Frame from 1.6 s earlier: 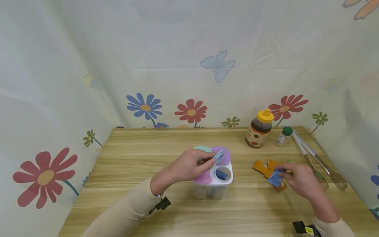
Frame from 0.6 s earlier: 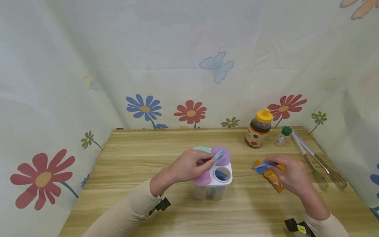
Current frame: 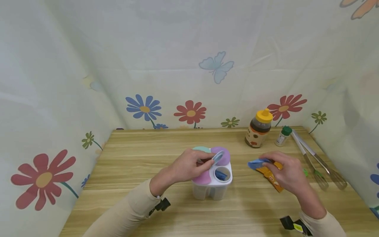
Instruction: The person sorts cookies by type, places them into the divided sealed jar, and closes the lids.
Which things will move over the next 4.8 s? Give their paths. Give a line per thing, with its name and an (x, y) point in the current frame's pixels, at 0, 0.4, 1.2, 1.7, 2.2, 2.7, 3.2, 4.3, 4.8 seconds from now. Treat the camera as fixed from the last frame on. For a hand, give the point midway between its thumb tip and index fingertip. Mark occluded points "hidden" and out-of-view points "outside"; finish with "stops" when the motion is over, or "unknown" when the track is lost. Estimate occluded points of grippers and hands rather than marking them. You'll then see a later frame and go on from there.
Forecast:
blue cookie packet: (258, 163) (253, 162) (244, 160) (238, 161) (232, 163) (225, 169) (220, 174) stops
right hand: (256, 160) (253, 159) (244, 157) (238, 159) (234, 161) (226, 164) (219, 174) (225, 171) (225, 167)

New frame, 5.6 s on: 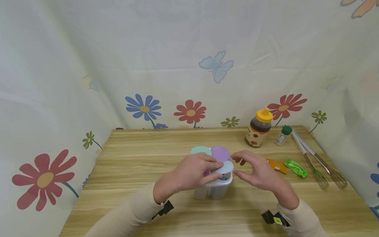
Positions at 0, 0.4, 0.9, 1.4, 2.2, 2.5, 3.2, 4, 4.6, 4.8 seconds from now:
left hand: (218, 170) (219, 173) (219, 176) (217, 179) (216, 179) (209, 174) (196, 165) stops
right hand: (228, 164) (227, 165) (227, 165) (228, 164) (228, 165) (226, 164) (222, 165) (219, 165) stops

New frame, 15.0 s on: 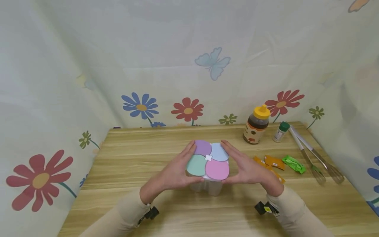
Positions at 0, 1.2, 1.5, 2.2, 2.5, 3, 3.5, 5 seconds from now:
left hand: (197, 160) (197, 161) (197, 162) (205, 164) (209, 167) (215, 171) (214, 173) (212, 168)
right hand: (216, 160) (217, 159) (218, 159) (225, 156) (230, 154) (244, 153) (248, 157) (252, 163)

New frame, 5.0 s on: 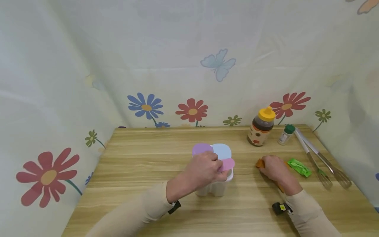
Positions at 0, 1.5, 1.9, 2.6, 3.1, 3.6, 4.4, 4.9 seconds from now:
orange cookie packet: (261, 164) (257, 158) (254, 157) (250, 158) (245, 160) (235, 164) (229, 168) (228, 171)
left hand: (217, 170) (217, 164) stops
right hand: (256, 165) (248, 156) (244, 156) (242, 156) (239, 159) (232, 162) (225, 166) (221, 170)

